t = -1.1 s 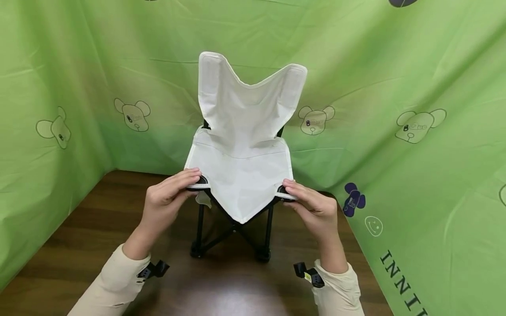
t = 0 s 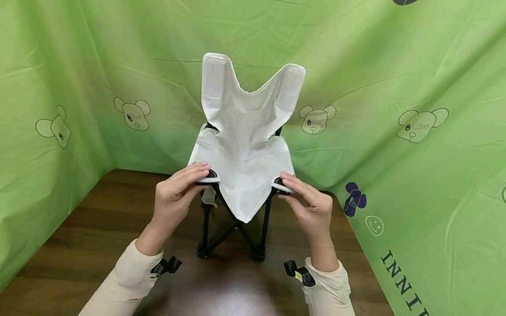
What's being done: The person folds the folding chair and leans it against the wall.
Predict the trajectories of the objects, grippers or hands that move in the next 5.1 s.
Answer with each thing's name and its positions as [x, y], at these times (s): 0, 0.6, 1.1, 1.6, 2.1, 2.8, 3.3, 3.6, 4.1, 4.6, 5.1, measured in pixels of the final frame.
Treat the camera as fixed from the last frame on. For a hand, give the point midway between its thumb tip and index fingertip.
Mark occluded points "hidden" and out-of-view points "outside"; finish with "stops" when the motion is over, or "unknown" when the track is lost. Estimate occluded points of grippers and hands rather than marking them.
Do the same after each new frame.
left hand: [222, 180] [227, 176] [229, 173] [238, 172] [243, 170] [245, 169] [248, 168] [250, 168] [254, 167] stops
right hand: [294, 190] [294, 187] [293, 184] [291, 181] [290, 179] [288, 177] [288, 175] [287, 175] [283, 171] [280, 169] [278, 169]

